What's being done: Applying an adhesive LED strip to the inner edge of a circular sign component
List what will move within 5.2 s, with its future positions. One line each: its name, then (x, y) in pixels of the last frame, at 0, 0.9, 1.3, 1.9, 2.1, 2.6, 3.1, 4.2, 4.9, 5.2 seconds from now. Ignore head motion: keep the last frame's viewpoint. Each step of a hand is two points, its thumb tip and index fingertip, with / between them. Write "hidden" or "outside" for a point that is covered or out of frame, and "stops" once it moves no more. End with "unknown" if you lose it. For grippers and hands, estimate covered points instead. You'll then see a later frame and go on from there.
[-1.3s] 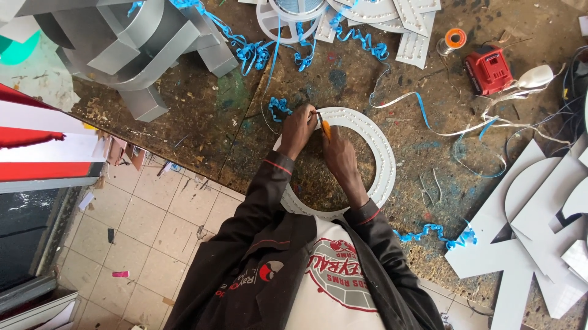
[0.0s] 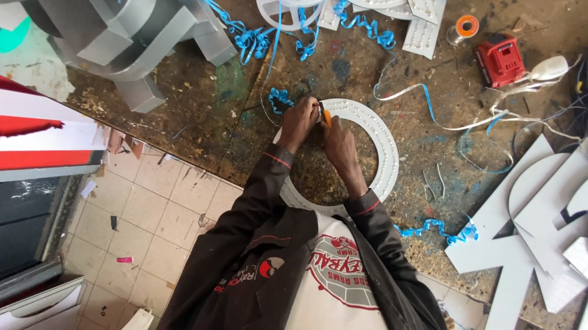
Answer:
orange utility knife: (328, 120) (328, 118) (328, 115) (328, 116) (328, 115) (336, 117) (420, 145) stops
white LED strip: (264, 90) (263, 89) (263, 87) (263, 87) (263, 87) (264, 86) (267, 81) (279, 88) (267, 105) (238, 107)
curly blue backing ribbon: (279, 98) (279, 98) (279, 98) (279, 98) (279, 98) (279, 98) (279, 98) (286, 104) (319, 141) (339, 125)
left hand: (318, 106)/(317, 105) (318, 104)/(317, 104) (318, 104)/(317, 104) (317, 103)/(317, 104) (318, 104)/(317, 104) (313, 99)/(314, 100) (312, 99)/(317, 103) (313, 144)/(313, 134) (283, 172)/(280, 150) (258, 137)/(263, 133)
right hand: (319, 123)/(329, 125) (320, 123)/(329, 127) (320, 122)/(330, 123) (321, 122)/(330, 128) (318, 121)/(329, 126) (329, 122)/(336, 126) (373, 124)/(385, 116) (324, 150)/(324, 151) (417, 133)/(415, 133) (519, 147)/(491, 151)

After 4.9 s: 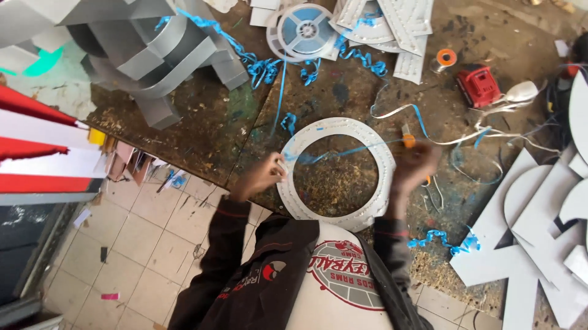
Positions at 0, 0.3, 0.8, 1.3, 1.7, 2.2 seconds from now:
white LED strip: (276, 121) (250, 120) (260, 125) (266, 122) (267, 118) (272, 92)
curly blue backing ribbon: (322, 157) (340, 139) (334, 139) (324, 137) (459, 187) (488, 208)
left hand: (289, 182)/(286, 163) (268, 146)/(271, 146) (306, 161)/(309, 161) (298, 157)/(295, 152) (296, 147)/(296, 144) (274, 116)/(286, 109)
right hand: (411, 147)/(409, 147) (501, 149)/(477, 156) (432, 158)/(424, 148) (372, 144)/(375, 141) (545, 200)/(580, 210) (477, 110)/(490, 111)

